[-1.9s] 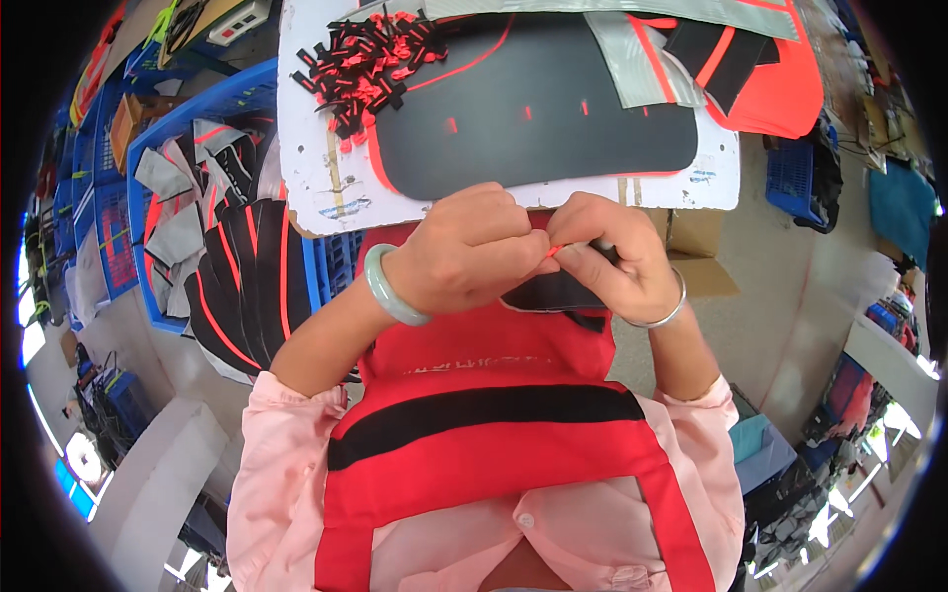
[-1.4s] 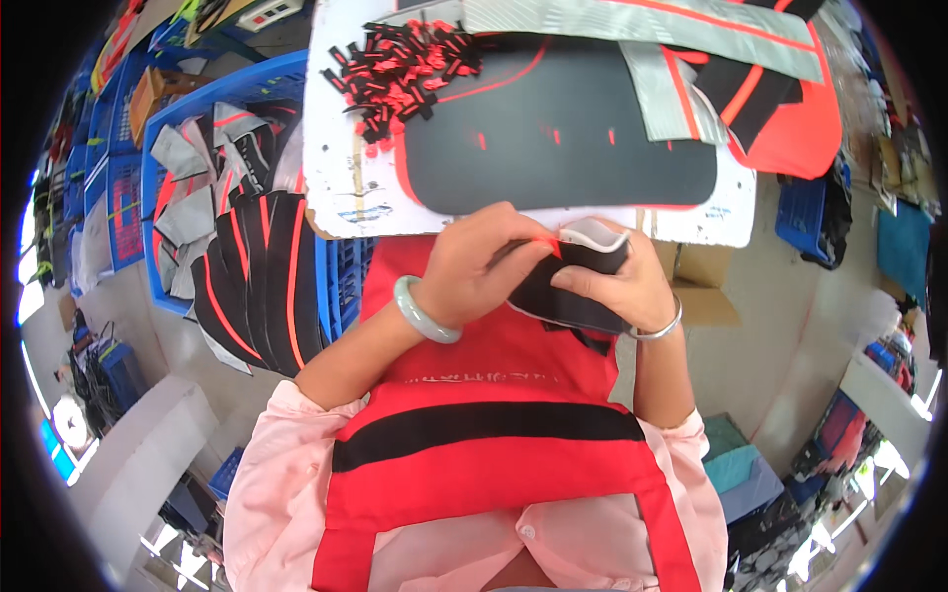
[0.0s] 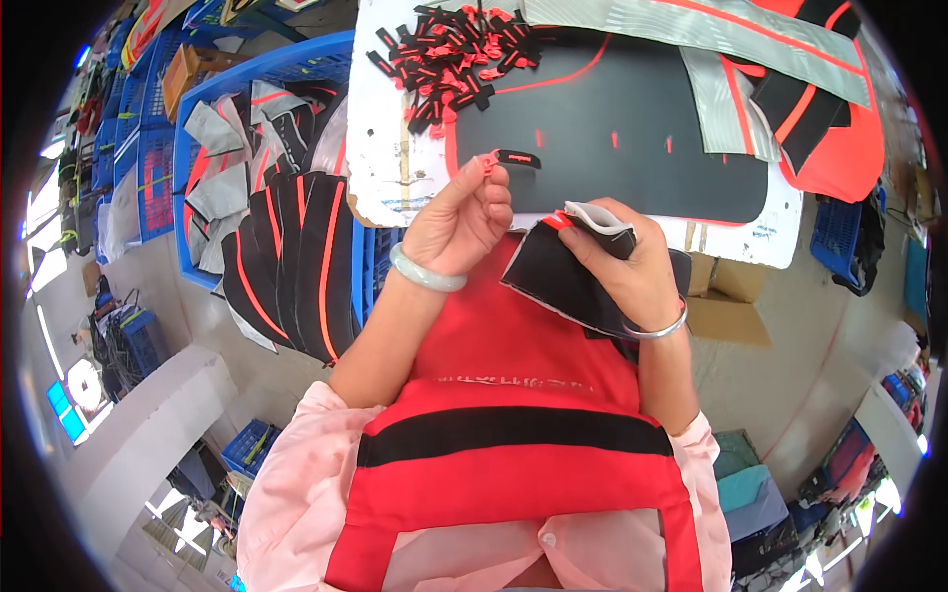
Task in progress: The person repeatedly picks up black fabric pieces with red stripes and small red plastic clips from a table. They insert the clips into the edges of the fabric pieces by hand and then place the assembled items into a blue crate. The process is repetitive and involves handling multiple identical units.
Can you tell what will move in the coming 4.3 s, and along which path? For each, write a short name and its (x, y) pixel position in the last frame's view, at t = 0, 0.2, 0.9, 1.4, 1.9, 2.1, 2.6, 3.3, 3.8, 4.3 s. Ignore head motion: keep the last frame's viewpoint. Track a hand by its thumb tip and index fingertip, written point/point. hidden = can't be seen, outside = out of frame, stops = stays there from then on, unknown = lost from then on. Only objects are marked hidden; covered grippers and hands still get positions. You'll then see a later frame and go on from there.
black fabric strip with red zipper and silver backing: (578, 277) (589, 274) (576, 282) (579, 285) (624, 275) (623, 288) (640, 306) (638, 305) (638, 304) (648, 294)
small red clip with black pull tab: (510, 158) (529, 153) (538, 218) (561, 222) (576, 209) (595, 233) (620, 268) (625, 250) (635, 257) (627, 246)
left hand: (468, 160)/(486, 159) (520, 200)/(530, 173) (521, 217)/(533, 202) (542, 224)/(552, 210) (567, 228)/(588, 201) (577, 240)/(606, 214) (587, 258)/(634, 245) (597, 244)/(638, 230) (595, 251)/(643, 241) (601, 243)/(638, 231)
right hand: (570, 238)/(570, 219) (586, 233)/(586, 215) (570, 242)/(584, 226) (568, 240)/(578, 224) (635, 242)/(641, 229) (626, 265)/(639, 244) (642, 276)/(649, 257) (644, 276)/(652, 260) (641, 276)/(645, 255) (662, 250)/(653, 241)

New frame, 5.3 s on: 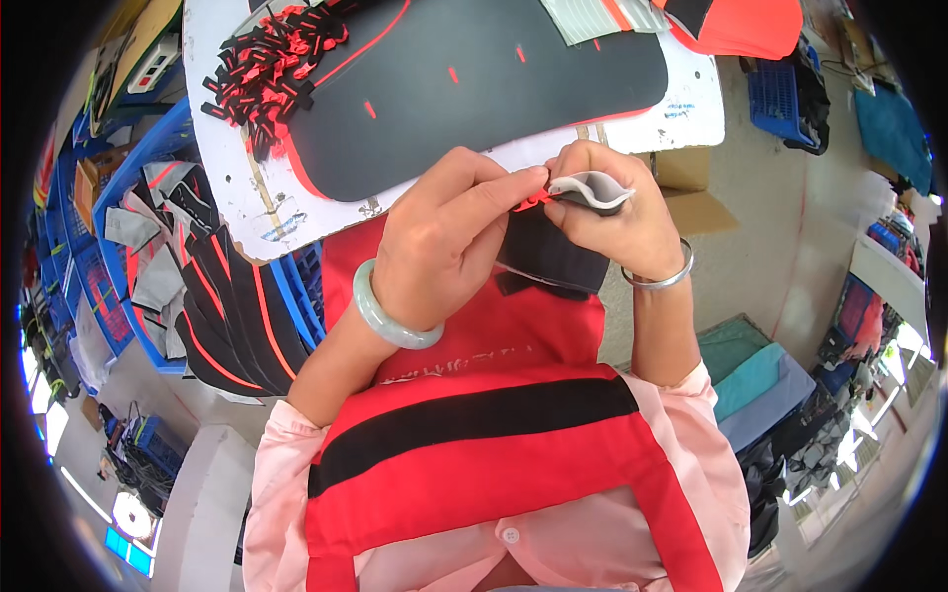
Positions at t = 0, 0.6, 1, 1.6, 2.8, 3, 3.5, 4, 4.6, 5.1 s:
black fabric strip with red zipper and silver backing: (560, 241) (589, 254) (578, 269) (556, 269) (535, 260) (530, 236) (463, 192) (208, 401) (284, 314) (248, 312)
small red clip with black pull tab: (530, 200) (561, 228) (562, 258) (560, 254) (547, 245) (521, 215) (331, 310) (229, 371) (317, 389) hidden
left hand: (493, 206)/(539, 174) (535, 263)/(555, 207) (537, 260)/(545, 228) (534, 248)/(541, 223) (515, 229)/(519, 213) (492, 195)/(495, 177) (402, 165)/(405, 158) (172, 420)/(168, 398) (325, 430)/(333, 435) (295, 319)/(264, 311)
right hand: (544, 209)/(569, 201) (551, 228)/(558, 196) (545, 250)/(548, 222) (547, 246)/(545, 220) (550, 234)/(538, 210) (550, 195)/(558, 154) (479, 193)/(504, 185) (510, 215)/(520, 206) (518, 184)/(534, 186) outside/(548, 585)

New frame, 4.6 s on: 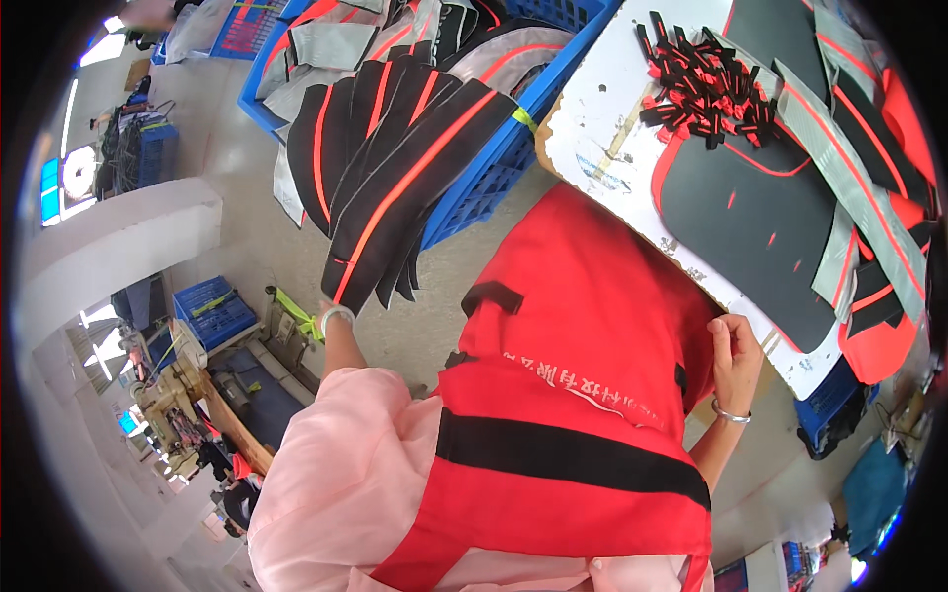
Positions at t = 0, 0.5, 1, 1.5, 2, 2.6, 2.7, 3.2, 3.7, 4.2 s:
black fabric strip with red zipper and silver backing: (403, 185) (456, 166) stops
black fabric strip with red zipper and silver backing: (859, 192) (859, 192) (859, 192) (882, 228) (779, 339) (753, 383) (754, 375) (737, 382) (718, 355) (699, 310)
left hand: (311, 296)/(310, 306) (426, 203)/(412, 168) (706, 178)/(733, 157) (819, 116)/(844, 129) (799, 232)/(806, 213) (782, 354)/(805, 356) (772, 353)/(794, 356) (743, 378)/(757, 373) (739, 341)/(748, 335) (638, 100)/(633, 85)
right hand: (719, 322)/(718, 330) (800, 572)/(776, 547) unknown

